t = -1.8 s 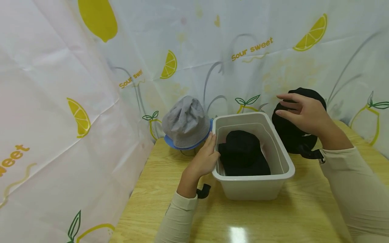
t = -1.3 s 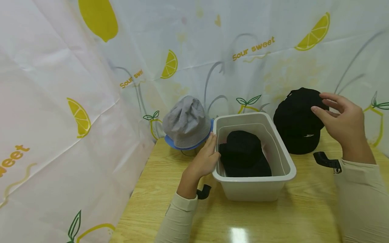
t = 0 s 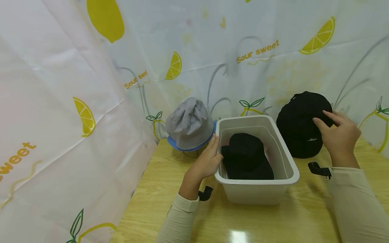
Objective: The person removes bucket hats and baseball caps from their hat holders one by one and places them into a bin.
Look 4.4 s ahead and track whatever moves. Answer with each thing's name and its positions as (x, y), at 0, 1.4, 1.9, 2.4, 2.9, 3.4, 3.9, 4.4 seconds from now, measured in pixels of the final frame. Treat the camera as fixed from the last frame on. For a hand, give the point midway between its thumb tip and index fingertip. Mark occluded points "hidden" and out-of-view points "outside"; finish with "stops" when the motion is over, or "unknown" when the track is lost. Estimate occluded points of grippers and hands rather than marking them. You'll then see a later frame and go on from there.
black baseball cap with white letter R: (304, 123) (307, 121) (309, 118) (308, 117) (316, 108) (319, 102) (314, 96) (303, 91)
right hand: (319, 114) (328, 108) (333, 105) (334, 101) (341, 80) (348, 70) (345, 62) (334, 58)

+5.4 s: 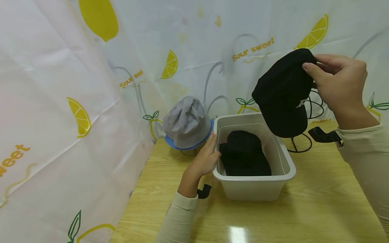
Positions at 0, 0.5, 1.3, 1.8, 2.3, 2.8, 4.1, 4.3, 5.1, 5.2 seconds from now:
black baseball cap with white letter R: (284, 92) (272, 98) (259, 106) (252, 109) (246, 117) (244, 126) (247, 139) (247, 140) (246, 143) (246, 144)
right hand: (307, 60) (293, 66) (276, 75) (267, 78) (260, 86) (256, 95) (253, 111) (252, 114) (249, 116) (249, 118)

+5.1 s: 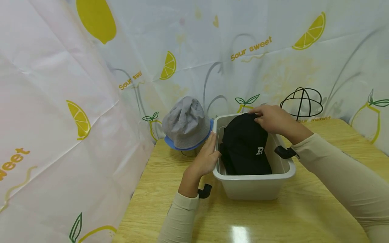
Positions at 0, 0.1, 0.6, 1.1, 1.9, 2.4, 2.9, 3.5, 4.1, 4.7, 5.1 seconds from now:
black baseball cap with white letter R: (246, 142) (245, 143) (246, 145) (244, 149) (244, 151) (243, 153) (243, 153) (244, 152) stops
right hand: (248, 115) (248, 117) (237, 126) (231, 136) (230, 145) (230, 152) (230, 152) (231, 143) (247, 129) (268, 130) (268, 129)

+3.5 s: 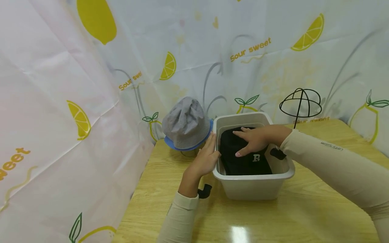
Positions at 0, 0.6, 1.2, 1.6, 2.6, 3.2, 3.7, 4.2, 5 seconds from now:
left hand: (214, 141) (214, 141) (214, 142) (214, 141) (214, 141) (214, 141) (212, 131) (201, 119) (181, 111)
right hand: (231, 143) (247, 129) (267, 130) (268, 130) (270, 134) stops

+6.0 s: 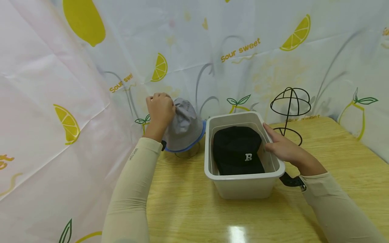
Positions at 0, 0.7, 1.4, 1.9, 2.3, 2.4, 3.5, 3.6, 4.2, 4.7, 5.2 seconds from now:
grey bucket hat: (182, 124) (182, 119) (184, 112) (187, 108) (193, 106) (195, 106) (216, 109) (219, 110) (234, 117) (235, 126) (235, 128)
left hand: (169, 105) (164, 95) (164, 87) (168, 84) (173, 81) (176, 80) (198, 79) (200, 80) (216, 87) (218, 98) (222, 99)

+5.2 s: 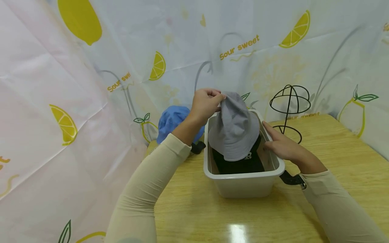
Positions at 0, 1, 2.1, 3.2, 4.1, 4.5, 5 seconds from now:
grey bucket hat: (233, 127) (235, 138) (237, 142) (240, 145) (242, 148) stops
left hand: (221, 98) (219, 113) (227, 117) (231, 140) (235, 147) (237, 149) (237, 150)

